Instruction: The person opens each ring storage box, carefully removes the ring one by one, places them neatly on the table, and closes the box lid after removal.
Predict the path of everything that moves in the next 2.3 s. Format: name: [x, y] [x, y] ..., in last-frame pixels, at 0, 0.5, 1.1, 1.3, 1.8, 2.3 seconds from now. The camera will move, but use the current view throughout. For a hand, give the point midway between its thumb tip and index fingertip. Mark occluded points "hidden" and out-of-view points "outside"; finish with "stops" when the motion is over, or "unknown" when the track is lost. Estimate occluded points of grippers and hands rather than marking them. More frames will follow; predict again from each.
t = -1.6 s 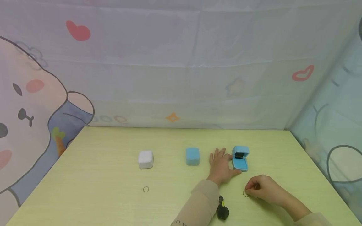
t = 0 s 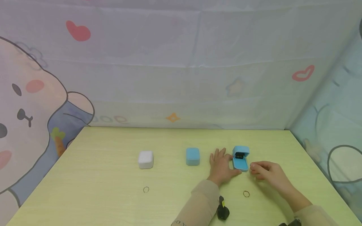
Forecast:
right hand: [245, 160] [248, 154] [248, 148] [247, 146] [243, 144] [240, 145]

